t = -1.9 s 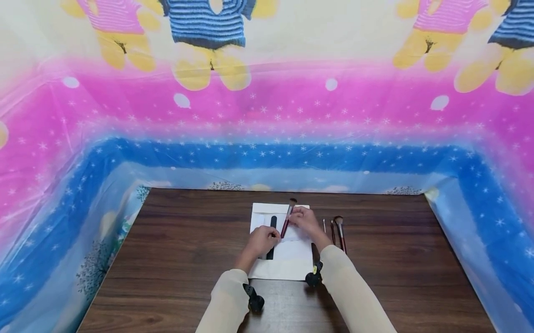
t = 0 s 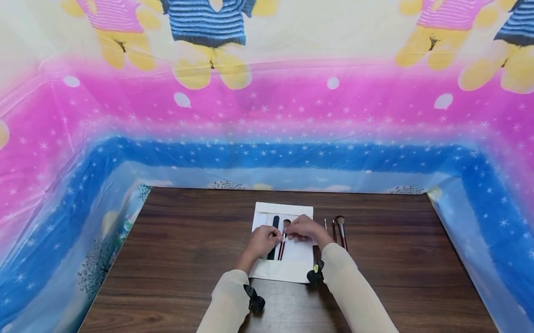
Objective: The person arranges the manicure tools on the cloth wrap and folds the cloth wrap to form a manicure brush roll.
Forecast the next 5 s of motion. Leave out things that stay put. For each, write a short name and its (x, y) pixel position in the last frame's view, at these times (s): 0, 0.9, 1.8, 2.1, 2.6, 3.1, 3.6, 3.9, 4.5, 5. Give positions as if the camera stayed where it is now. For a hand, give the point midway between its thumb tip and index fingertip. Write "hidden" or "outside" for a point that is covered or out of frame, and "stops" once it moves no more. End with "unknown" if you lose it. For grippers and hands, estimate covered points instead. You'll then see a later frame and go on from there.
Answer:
large red-handled brush: (343, 236) (343, 236) (343, 236) (343, 236) (343, 236) (343, 236) (344, 238) (345, 238) (348, 233) (338, 220)
right hand: (281, 229) (283, 220) (291, 212) (302, 212) (335, 215) (335, 227) (335, 229) (336, 230) (338, 225) (331, 209)

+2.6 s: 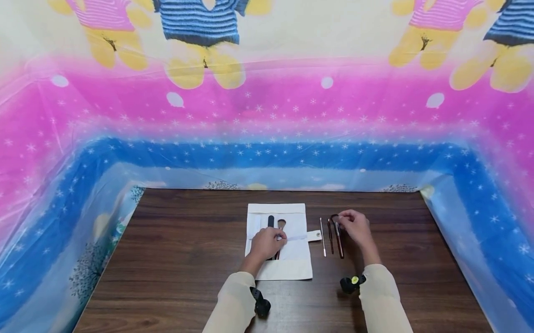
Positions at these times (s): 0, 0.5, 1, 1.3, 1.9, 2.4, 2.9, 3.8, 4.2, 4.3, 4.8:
large red-handled brush: (339, 237) (339, 237) (340, 237) (341, 237) (343, 232) (334, 219) (309, 214) (288, 216) stops
right hand: (330, 214) (330, 226) (330, 228) (331, 229) (333, 224) (326, 209) (303, 206) (283, 208) (288, 208) (289, 208) (285, 210)

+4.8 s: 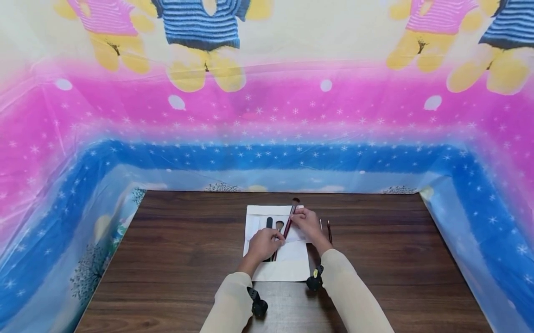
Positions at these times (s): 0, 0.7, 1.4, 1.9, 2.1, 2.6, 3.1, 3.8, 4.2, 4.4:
large red-handled brush: (290, 218) (289, 221) (288, 225) (286, 237) (286, 239) stops
right hand: (285, 212) (285, 211) (282, 213) (284, 226) (284, 228) (282, 231) (284, 225) (292, 212) (315, 205) (321, 210)

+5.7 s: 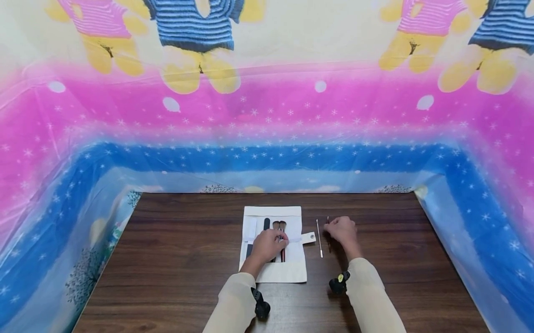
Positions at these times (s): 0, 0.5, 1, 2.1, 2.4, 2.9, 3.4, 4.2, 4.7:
thin red brush: (329, 234) (304, 219) (289, 223) (290, 225) (291, 227) (289, 232) (289, 231) (290, 244) (291, 245)
right hand: (320, 226) (300, 207) (285, 212) (287, 216) (285, 218) (283, 221) (283, 217) (285, 228) (288, 223)

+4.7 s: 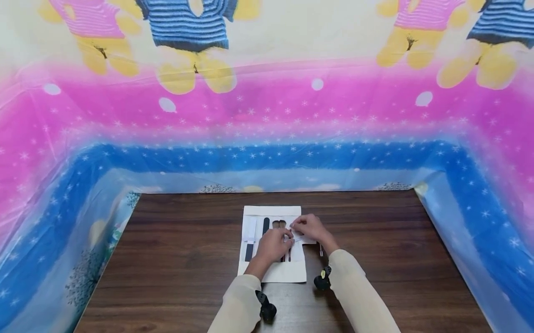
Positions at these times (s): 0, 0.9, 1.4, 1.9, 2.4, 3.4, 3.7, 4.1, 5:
silver cuticle pusher: (321, 251) (321, 251) (324, 237) (323, 231) (311, 210) (295, 223) stops
right hand: (287, 222) (312, 229) (314, 230) (314, 222) (304, 200) (289, 215) stops

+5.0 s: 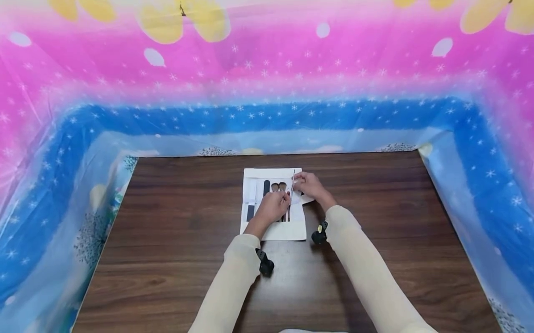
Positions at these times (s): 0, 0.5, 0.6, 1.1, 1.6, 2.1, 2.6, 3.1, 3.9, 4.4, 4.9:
white cloth wrap: (273, 203) (273, 203) (273, 203) (273, 203) (273, 203) (273, 203) (273, 203) (273, 203) (273, 203) (273, 208) (291, 210)
silver cuticle pusher: (293, 187) (297, 184) (298, 184) (301, 181) (301, 192) (297, 198) (295, 213) stops
left hand: (284, 199) (284, 200) (284, 200) (284, 200) (284, 201) (284, 202) (283, 202) (275, 198) (236, 182) (245, 175) (245, 221)
right hand: (287, 182) (291, 173) (291, 175) (293, 175) (293, 175) (293, 177) (295, 195) (303, 191) (302, 212) (293, 235) (322, 187)

